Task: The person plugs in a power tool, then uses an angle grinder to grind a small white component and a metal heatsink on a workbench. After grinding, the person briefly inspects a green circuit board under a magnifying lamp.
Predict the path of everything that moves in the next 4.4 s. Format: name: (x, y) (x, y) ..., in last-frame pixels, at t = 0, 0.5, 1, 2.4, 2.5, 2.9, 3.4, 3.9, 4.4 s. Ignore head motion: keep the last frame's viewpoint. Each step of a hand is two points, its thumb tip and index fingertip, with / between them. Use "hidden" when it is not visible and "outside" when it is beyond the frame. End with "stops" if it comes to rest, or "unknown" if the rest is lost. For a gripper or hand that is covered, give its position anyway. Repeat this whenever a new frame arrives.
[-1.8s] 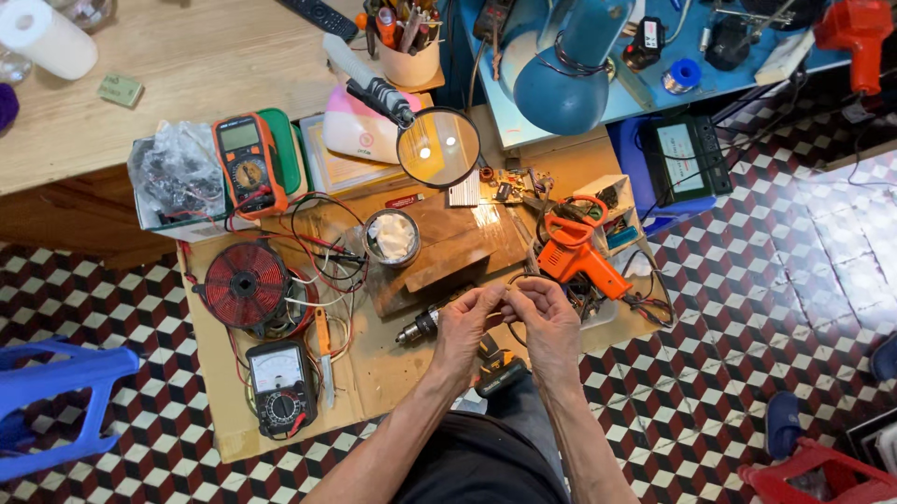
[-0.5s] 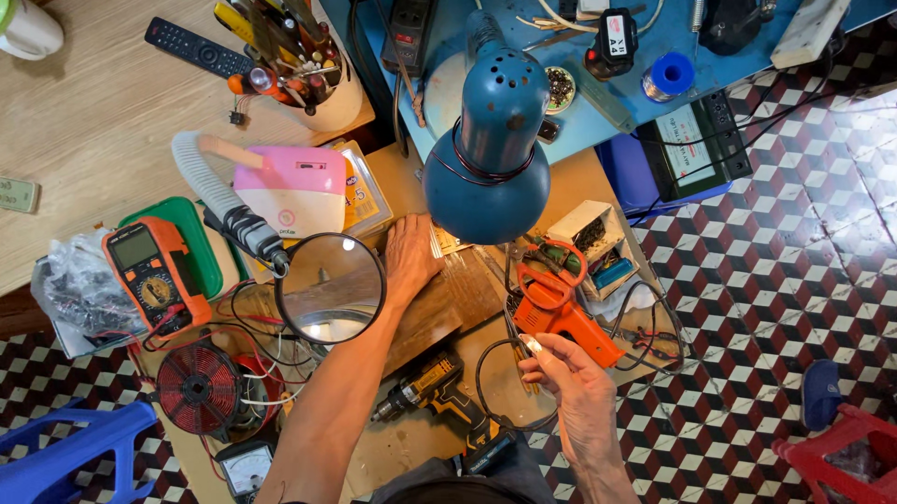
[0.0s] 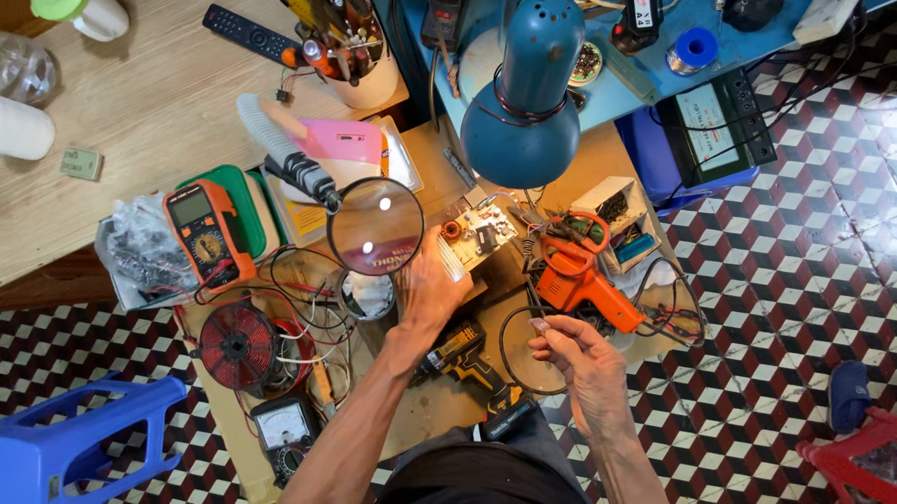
green circuit board with metal heatsink: (474, 237) (480, 320) (459, 415) (473, 342) (470, 339) (469, 332) stops
small white component: (538, 325) (523, 359) (513, 368) (510, 307) (513, 304) (502, 311) (493, 308) stops
left hand: (464, 277)/(436, 230) (473, 349)/(468, 318) (433, 394)/(477, 384) (475, 333)/(487, 324) (475, 330)/(487, 323) stops
right hand: (556, 334)/(546, 323) (541, 370)/(531, 353) (525, 375)/(519, 364) (521, 313)/(519, 304) (523, 311)/(523, 303) (514, 318)/(513, 308) (504, 317)/(506, 310) stops

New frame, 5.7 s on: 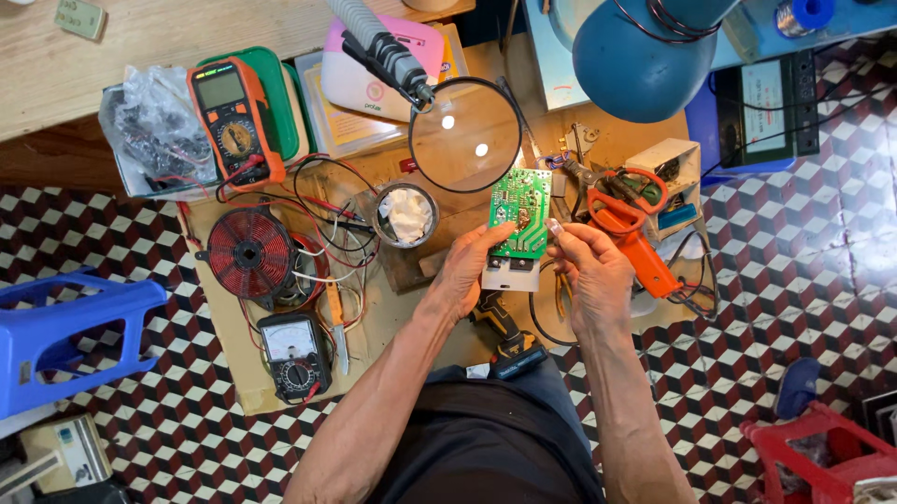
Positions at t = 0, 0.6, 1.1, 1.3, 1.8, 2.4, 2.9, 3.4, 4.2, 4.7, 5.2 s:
green circuit board with metal heatsink: (517, 227) (542, 209) (539, 202) (538, 198) (535, 209) (533, 210) (534, 215) (533, 217) (553, 226) stops
small white component: (552, 224) (599, 199) (588, 190) (586, 196) (575, 178) (551, 203) (548, 213) (551, 208) hidden hidden hidden
left hand: (508, 226)/(522, 224) (532, 211)/(545, 206) (530, 194)/(535, 197) (531, 189)/(530, 182) (536, 198)/(534, 201) (537, 196)/(538, 196) (529, 204)/(524, 212) (542, 218)/(544, 212) (550, 228)/(552, 230) (554, 237)/(551, 234) (553, 235)/(551, 235)
right hand: (567, 233)/(564, 226) (615, 195)/(609, 187) (606, 194)/(598, 188) (604, 199)/(597, 194) (592, 189)/(585, 177) (569, 197)/(558, 196) (565, 205)/(555, 201) (562, 203)/(552, 200) (578, 213)/(562, 210) stops

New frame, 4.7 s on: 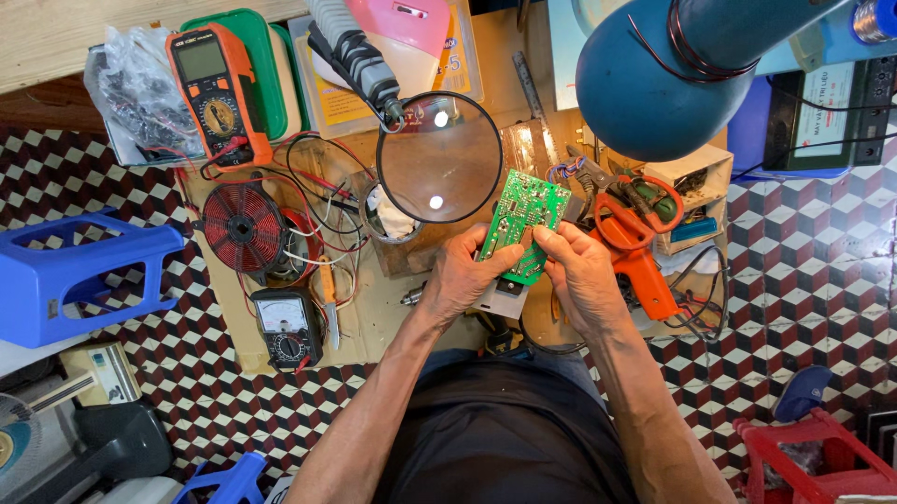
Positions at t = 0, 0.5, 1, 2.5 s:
left hand: (516, 252)/(517, 245) (516, 250)/(518, 246) (516, 247)/(523, 240) (502, 234)/(515, 237)

